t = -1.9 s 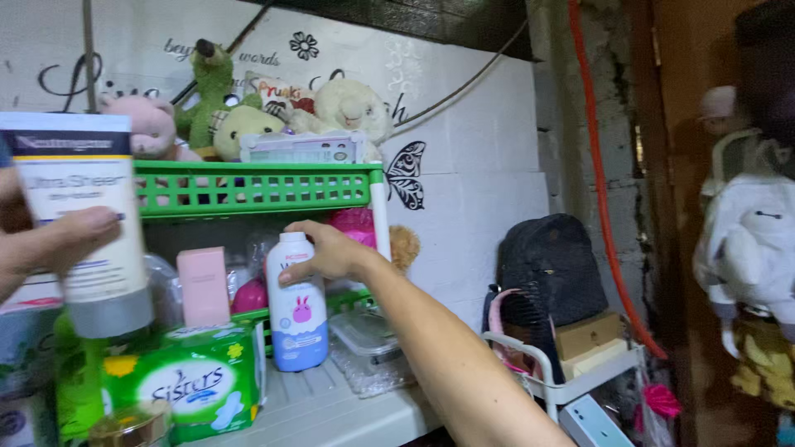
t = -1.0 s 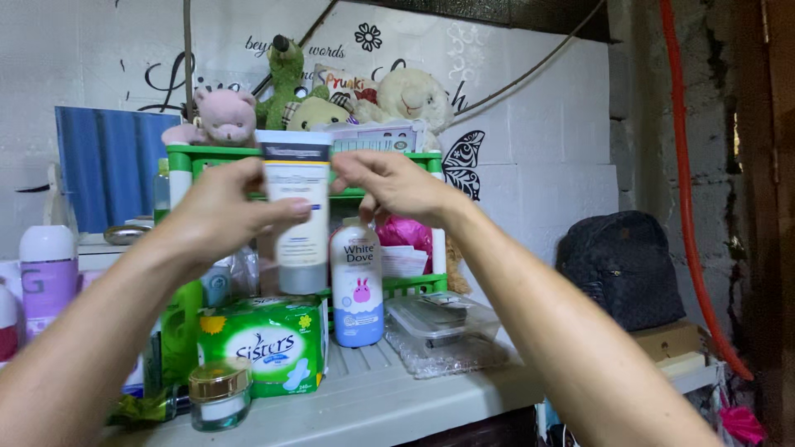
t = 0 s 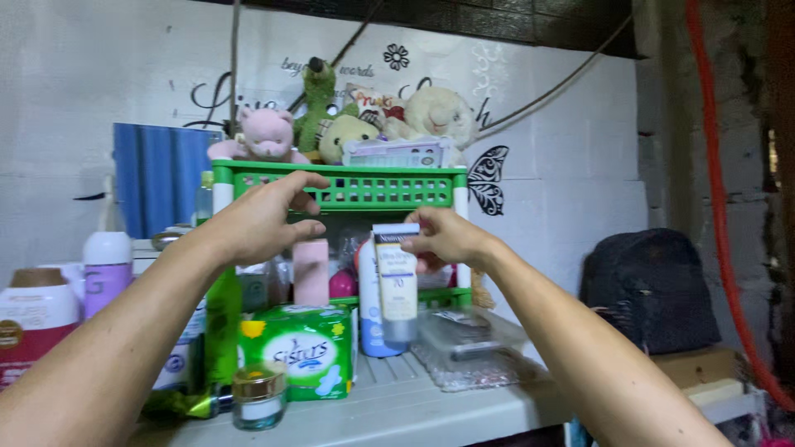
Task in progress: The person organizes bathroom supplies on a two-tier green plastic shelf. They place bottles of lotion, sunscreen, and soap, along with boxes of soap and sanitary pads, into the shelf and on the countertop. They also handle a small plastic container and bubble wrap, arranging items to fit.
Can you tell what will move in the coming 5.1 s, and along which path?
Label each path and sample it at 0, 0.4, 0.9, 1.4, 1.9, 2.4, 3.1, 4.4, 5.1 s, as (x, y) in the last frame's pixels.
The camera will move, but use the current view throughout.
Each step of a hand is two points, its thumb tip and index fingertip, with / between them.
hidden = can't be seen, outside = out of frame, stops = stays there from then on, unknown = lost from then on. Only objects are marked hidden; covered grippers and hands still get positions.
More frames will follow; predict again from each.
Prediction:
Neutrogena sunscreen tube: (397, 283) (393, 302) (396, 308) (409, 303) stops
tall pink box: (311, 273) (311, 273) (311, 273) (311, 273) (310, 269) (336, 279) (351, 291) stops
green Sisters pad pack: (297, 354) (297, 354) (297, 354) (297, 354) (297, 354) (297, 354) (296, 354) (384, 365) (389, 367)
slim green bottle: (224, 325) (224, 325) (224, 325) (224, 325) (224, 325) (224, 325) (224, 325) (226, 323) (260, 308)
left hand: (320, 234)/(321, 186) (292, 223)/(298, 188) (276, 227)/(283, 201) (230, 230)/(239, 199) (196, 253)/(207, 228) (188, 256)/(201, 229) (202, 274)/(216, 243) (217, 305)/(234, 262) (256, 256)/(259, 239)
right hand: (404, 245)/(407, 239) (400, 264)/(400, 257) (403, 272)/(404, 262) (276, 236)/(298, 213) (300, 254)/(307, 237) (328, 268)/(330, 243) (268, 328)/(266, 294) (355, 358)/(365, 309) (363, 357)/(364, 314)

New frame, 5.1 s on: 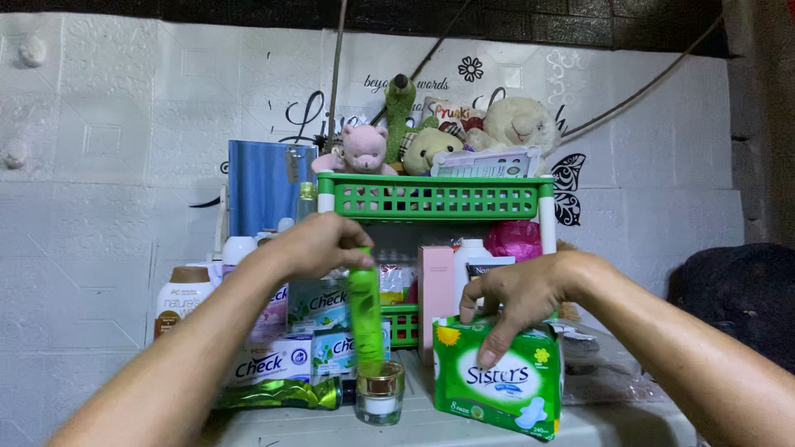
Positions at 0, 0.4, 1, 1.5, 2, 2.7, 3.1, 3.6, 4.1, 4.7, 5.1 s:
green Sisters pad pack: (497, 377) (497, 378) (489, 374) (557, 260) (577, 295) (560, 298) (547, 297) stops
slim green bottle: (365, 313) (406, 309) (407, 314) (420, 313) (423, 316) (419, 314) (413, 311) stops
gold-lidded cream jar: (379, 394) (379, 394) (379, 394) (379, 394) (379, 394) (379, 394) (379, 394) (379, 394) (379, 394) (405, 351) (450, 354)
left hand: (369, 265)/(366, 249) (408, 265)/(398, 255) (407, 299)/(405, 260) (416, 294)/(417, 254) (420, 298)/(424, 258) (414, 306)/(408, 246) (392, 300)/(389, 240) (394, 292)/(390, 236) (389, 243)/(376, 236) (357, 261)/(363, 248) (352, 265)/(363, 251)
right hand: (487, 367)/(468, 324) (489, 368)/(471, 324) (486, 370)/(461, 319) (560, 258)/(523, 215) (583, 292)/(542, 261) (572, 304)/(545, 235) (546, 286)/(541, 243) (551, 248)/(548, 230) (466, 247)/(453, 236) (414, 373)/(389, 334) (471, 371)/(434, 353)

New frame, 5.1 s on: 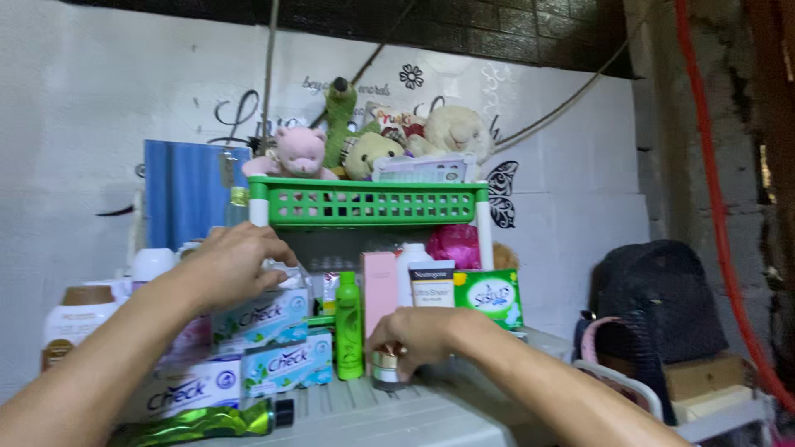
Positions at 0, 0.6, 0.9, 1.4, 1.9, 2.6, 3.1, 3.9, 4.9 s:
light blue Check soap box: (261, 318) (261, 318) (247, 318) (325, 245) (409, 228) (454, 228) (423, 230) (263, 288) (264, 303)
light blue Check soap box: (288, 364) (288, 364) (288, 364) (288, 364) (284, 362) (286, 364) (293, 363) (266, 356) (266, 356)
left hand: (281, 281)/(293, 264) (207, 245)/(223, 221) (191, 262)/(212, 237) (238, 260)/(249, 245) (279, 365)/(274, 330) (272, 375)/(291, 337) (276, 363)/(305, 330) (234, 298)/(237, 236) (224, 279)/(227, 265)
right hand: (409, 384)/(372, 369) (266, 298)/(265, 274) (252, 319)/(259, 286) (332, 236)/(354, 239) (415, 217)/(423, 217) (460, 219)/(456, 215) (428, 223)/(429, 215) (279, 296)/(287, 257) (304, 313)/(292, 276)

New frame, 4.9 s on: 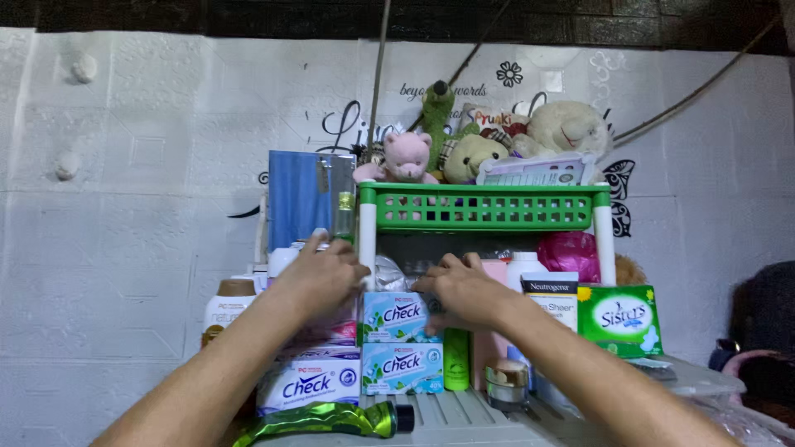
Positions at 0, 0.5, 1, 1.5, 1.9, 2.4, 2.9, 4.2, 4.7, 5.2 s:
pink Check soap box: (333, 319) (333, 319) (333, 319) (333, 319) (336, 319) (342, 253) (384, 241) (321, 306) (294, 318) (294, 318)
purple roll-on deodorant: (282, 264) (282, 264) (282, 264) (282, 264) (296, 303) (293, 301) (289, 301) (285, 247) (311, 269) (348, 297)
left hand: (359, 291)/(360, 277) (342, 297)/(358, 278) (323, 293)/(338, 275) (314, 264)/(305, 237) (302, 293)/(302, 257) (298, 295)/(300, 252) (295, 298)/(300, 252) (291, 249)/(285, 199) (313, 264)/(315, 222) (351, 284)/(349, 248)
right hand: (432, 328)/(418, 290) (405, 283)/(396, 274) (418, 282)/(398, 277) (344, 282)/(335, 270) (333, 312)/(331, 281) (358, 249)/(357, 230) (401, 233)/(393, 212) (338, 302)/(334, 278) (344, 261)/(332, 218) (357, 288)/(334, 249)

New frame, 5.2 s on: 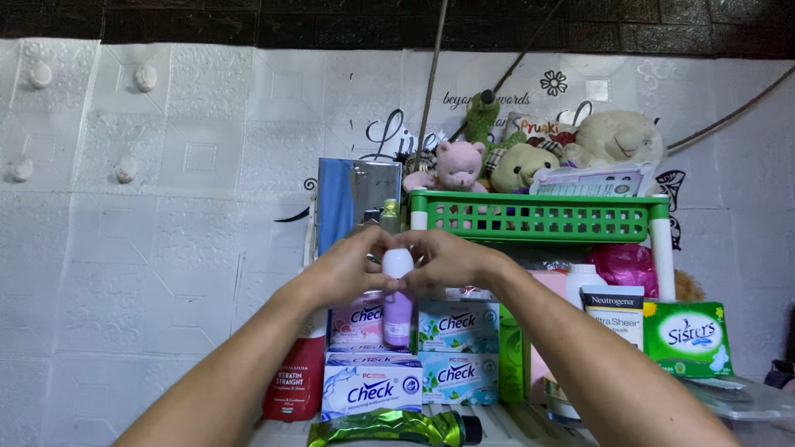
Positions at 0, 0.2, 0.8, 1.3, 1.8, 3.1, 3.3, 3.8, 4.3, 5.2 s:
purple roll-on deodorant: (397, 298) (398, 304) (518, 351) (517, 364) (522, 322) stops
red and white keratin bottle: (297, 372) (297, 372) (297, 372) (297, 372) (297, 372) (416, 293) (410, 288) (441, 280) (444, 347) (451, 360)
white and pink White Dove bottle: hidden hidden hidden hidden hidden (308, 338) (308, 337) (302, 335) (297, 329) (307, 295)
left hand: (398, 285)/(395, 247) (395, 288)/(391, 251) (419, 344)/(425, 296) (419, 341)/(430, 292) (330, 244)/(333, 204) (290, 280)/(285, 252) (319, 265)/(305, 240) (322, 284)/(309, 264) (321, 294)/(288, 256) (333, 275)/(295, 242)
right hand: (403, 288)/(378, 248) (396, 290)/(382, 262) (517, 338)/(493, 305) (520, 349)/(501, 311) (440, 310)/(431, 285) (397, 267)/(403, 219) (396, 270)/(405, 219) (440, 250)/(439, 211) (437, 320)/(431, 278) (401, 253)/(403, 229)

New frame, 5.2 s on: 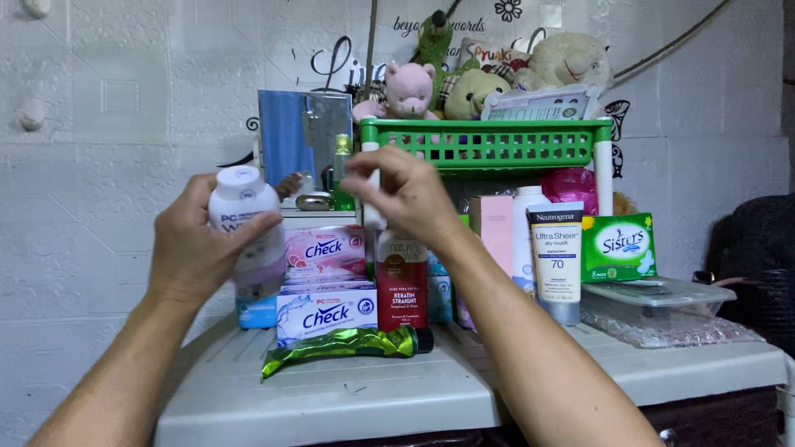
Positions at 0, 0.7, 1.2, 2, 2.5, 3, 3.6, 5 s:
white and pink White Dove bottle: (247, 233) (341, 212) (336, 225) (329, 213) (326, 236) stops
blue White Dove Kids bottle: (257, 307) (257, 307) (257, 307) (243, 241) (294, 222) (314, 223) (307, 227) (307, 227)
blue White Dove Kids bottle: hidden hidden hidden (262, 302) (262, 302) (262, 302) (218, 251) (442, 246)
left hand: (279, 218)/(236, 187) (248, 195)/(225, 162) (251, 226)/(211, 191) (262, 250)/(249, 232) (305, 221)/(296, 189) (275, 204)/(213, 169) (241, 227)/(211, 226) (305, 351)/(287, 348)
right hand: (346, 192)/(348, 169) (332, 230)/(353, 167) (336, 229)/(352, 157) (331, 188)/(343, 151) (308, 224)/(310, 155) (310, 258)/(306, 171) (333, 189)/(347, 134) (406, 339)/(405, 311)

